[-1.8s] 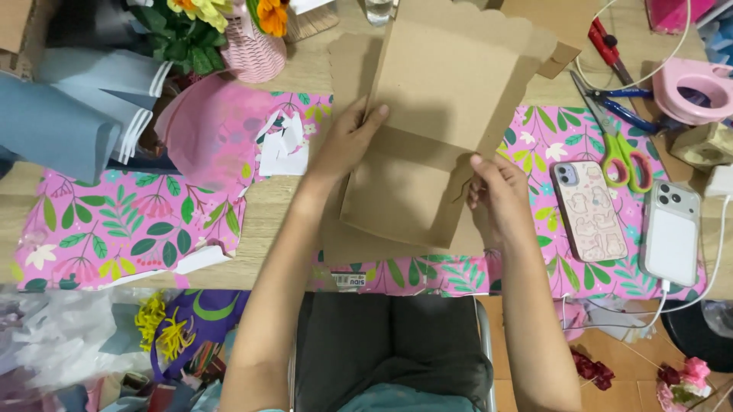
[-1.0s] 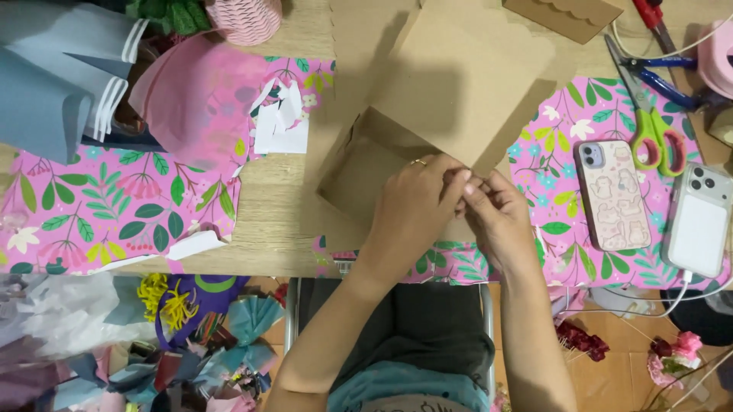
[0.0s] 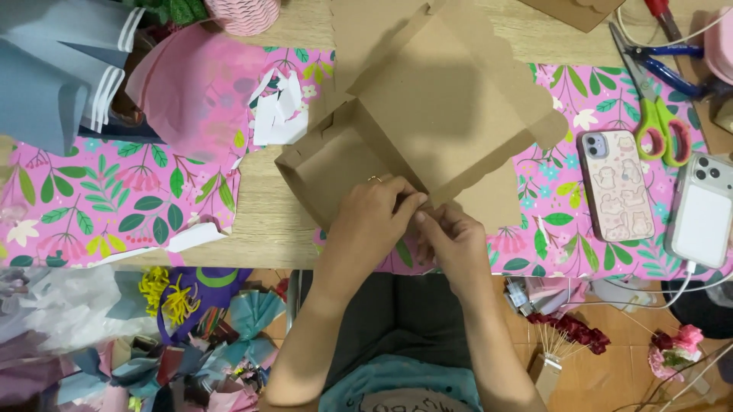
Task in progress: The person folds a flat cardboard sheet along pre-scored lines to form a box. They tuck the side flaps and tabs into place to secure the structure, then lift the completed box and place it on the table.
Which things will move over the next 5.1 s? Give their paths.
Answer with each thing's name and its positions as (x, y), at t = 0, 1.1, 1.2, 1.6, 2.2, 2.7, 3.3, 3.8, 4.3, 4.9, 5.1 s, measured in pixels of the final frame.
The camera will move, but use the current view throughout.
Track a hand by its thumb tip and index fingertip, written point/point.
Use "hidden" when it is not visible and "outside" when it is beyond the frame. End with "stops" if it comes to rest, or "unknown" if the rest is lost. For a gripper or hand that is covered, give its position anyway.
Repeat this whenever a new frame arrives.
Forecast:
brown cardboard box with scalloped lid: (410, 137) (394, 127) (394, 126) (392, 125) (390, 127) (396, 123) (403, 126) (409, 126) stops
left hand: (418, 196)/(417, 202) (408, 178)/(407, 187) (409, 177)/(407, 187) (409, 177)/(408, 187) (408, 178)/(411, 187) (411, 176)/(409, 188) (410, 198)/(422, 198) (413, 200)/(422, 199) (420, 208)/(430, 196) (426, 208)/(427, 199) (426, 202)/(425, 201)
right hand: (417, 215)/(418, 232) (415, 214)/(418, 222) (416, 214)/(417, 222) (415, 212)/(414, 219) (417, 211)/(414, 216) (422, 207)/(420, 215) (426, 203)/(426, 215) (432, 207)/(432, 219) (433, 203)/(434, 214) (436, 201)/(433, 210) (440, 201)/(436, 208)

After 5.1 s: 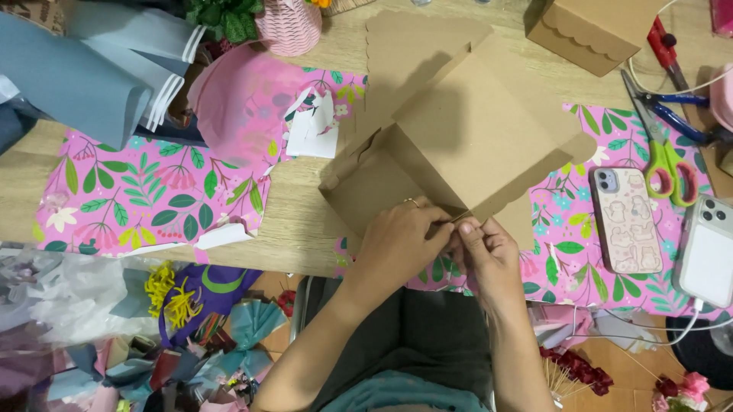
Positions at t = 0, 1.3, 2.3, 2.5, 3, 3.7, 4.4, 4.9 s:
brown cardboard box with scalloped lid: (442, 154) (390, 148) (413, 181) (416, 179) (421, 174) (421, 176) (416, 175) (415, 176)
left hand: (454, 222)/(450, 222) (405, 196)/(393, 199) (449, 208)/(454, 208) (450, 198)/(458, 197) (454, 189)/(459, 188) (462, 198)/(466, 193) (454, 204)/(453, 199) (459, 211)/(457, 211)
right hand: (462, 223)/(458, 229) (476, 222)/(469, 222) (455, 219)/(473, 215) (472, 210)/(479, 210) (474, 206)/(477, 209) (464, 207)/(473, 213) (465, 215)/(468, 216) (460, 214)/(461, 218)

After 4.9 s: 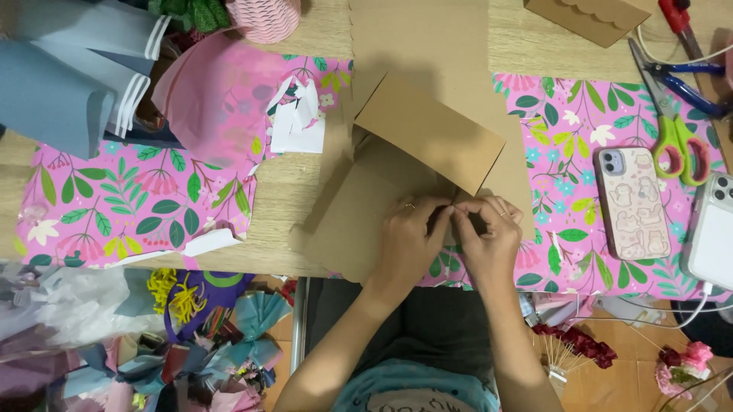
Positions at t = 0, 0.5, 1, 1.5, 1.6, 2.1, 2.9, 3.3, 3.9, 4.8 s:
brown cardboard box with scalloped lid: (404, 172) (413, 172) (413, 172) (416, 162) (418, 165) (416, 174) (433, 163) (436, 159) (439, 157) (427, 147)
left hand: (452, 208)/(451, 207) (458, 203)/(459, 155) (356, 226)/(331, 197) (407, 238)/(395, 203) (408, 239)/(396, 203) (341, 268)/(376, 246) (375, 256)/(368, 245) (389, 265)/(382, 244) (392, 242)/(387, 236) (461, 252)/(460, 240)
right hand: (454, 209)/(456, 213) (471, 204)/(476, 170) (470, 238)/(485, 197) (418, 243)/(439, 203) (416, 243)/(435, 202) (482, 282)/(446, 276) (481, 254)/(497, 249) (483, 245)/(492, 228) (483, 239)/(481, 237) (484, 227)/(492, 225)

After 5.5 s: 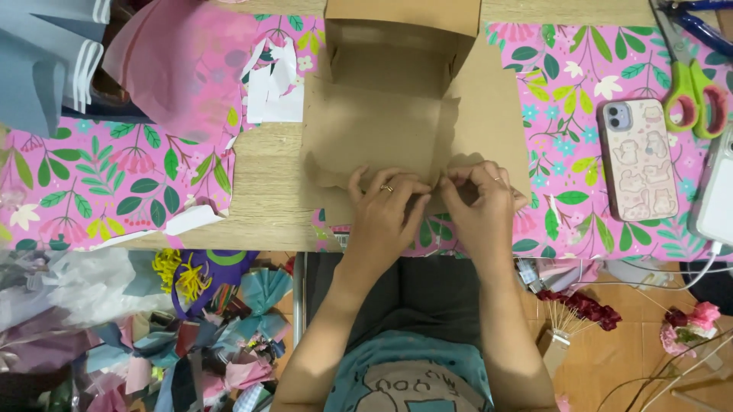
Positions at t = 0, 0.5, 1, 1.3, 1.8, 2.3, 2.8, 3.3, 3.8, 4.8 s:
brown cardboard box with scalloped lid: (393, 94) (382, 87) (386, 87) (387, 89) (389, 90) (394, 94) (413, 97) (430, 90) (451, 95) (468, 98)
left hand: (428, 196)/(426, 190) (415, 203)/(415, 200) (421, 205)/(422, 203) (424, 206)/(425, 203) (425, 206)/(426, 205) (422, 211)/(422, 214) (330, 199)/(348, 177) (356, 175)/(326, 169) (385, 190)/(376, 197) (407, 203)/(404, 207)
right hand: (443, 180)/(448, 181) (426, 193)/(424, 193) (432, 198)/(430, 196) (434, 200)/(432, 197) (437, 195)/(437, 196) (431, 201)/(431, 200) (471, 192)/(480, 171) (374, 211)/(367, 190) (406, 198)/(413, 199) (426, 210)/(437, 212)

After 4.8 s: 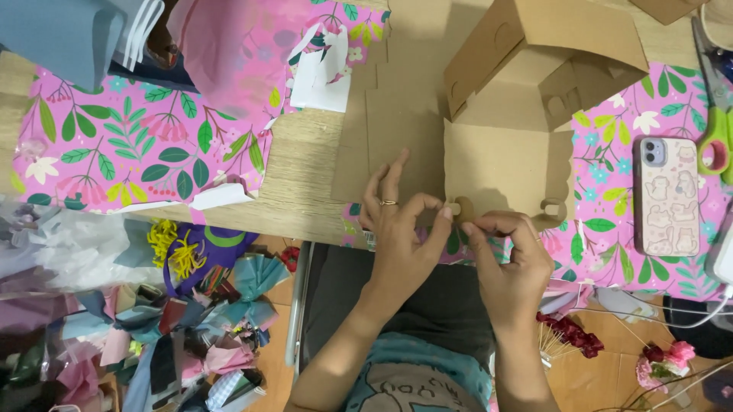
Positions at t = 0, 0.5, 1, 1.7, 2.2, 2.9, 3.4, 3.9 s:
brown cardboard box with scalloped lid: (529, 114) (545, 120) (537, 120) (527, 124) (523, 125) (522, 133) stops
left hand: (450, 211)/(444, 215) (452, 215)/(449, 217) (457, 213)/(448, 221) (425, 212)/(432, 214) (426, 221)/(435, 212) (445, 227)/(426, 221) (438, 228)/(427, 224) (438, 224)/(428, 229)
right hand: (465, 221)/(477, 224) (458, 223)/(467, 225) (459, 228)/(465, 213) (451, 228)/(455, 211) (448, 227)/(448, 214) (445, 221)/(441, 222) (445, 224)/(447, 229) (442, 219)/(449, 222)

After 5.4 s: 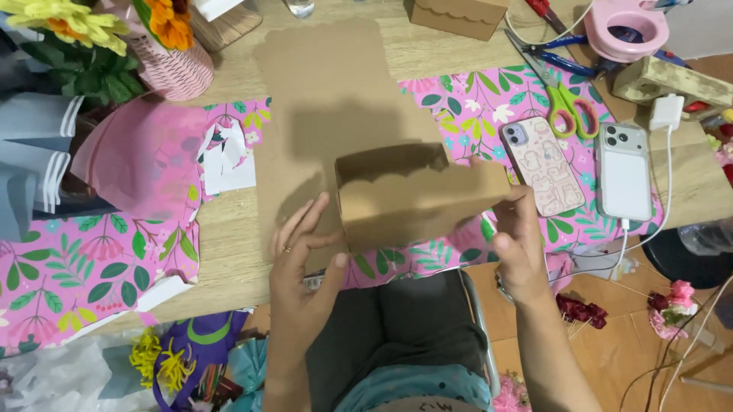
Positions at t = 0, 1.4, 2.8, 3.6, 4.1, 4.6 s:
brown cardboard box with scalloped lid: (418, 197) (400, 200) (425, 205) (428, 217) (424, 221) (412, 217)
left hand: (343, 254)/(344, 246) (349, 216)/(337, 196) (397, 264)/(367, 232) (395, 270)/(364, 234) (389, 269)/(356, 241) (377, 270)/(346, 246)
right hand: (496, 237)/(488, 196) (457, 193)/(454, 170) (492, 214)/(502, 172) (504, 229)/(508, 197) (495, 228)/(496, 195) (485, 228)/(492, 186)

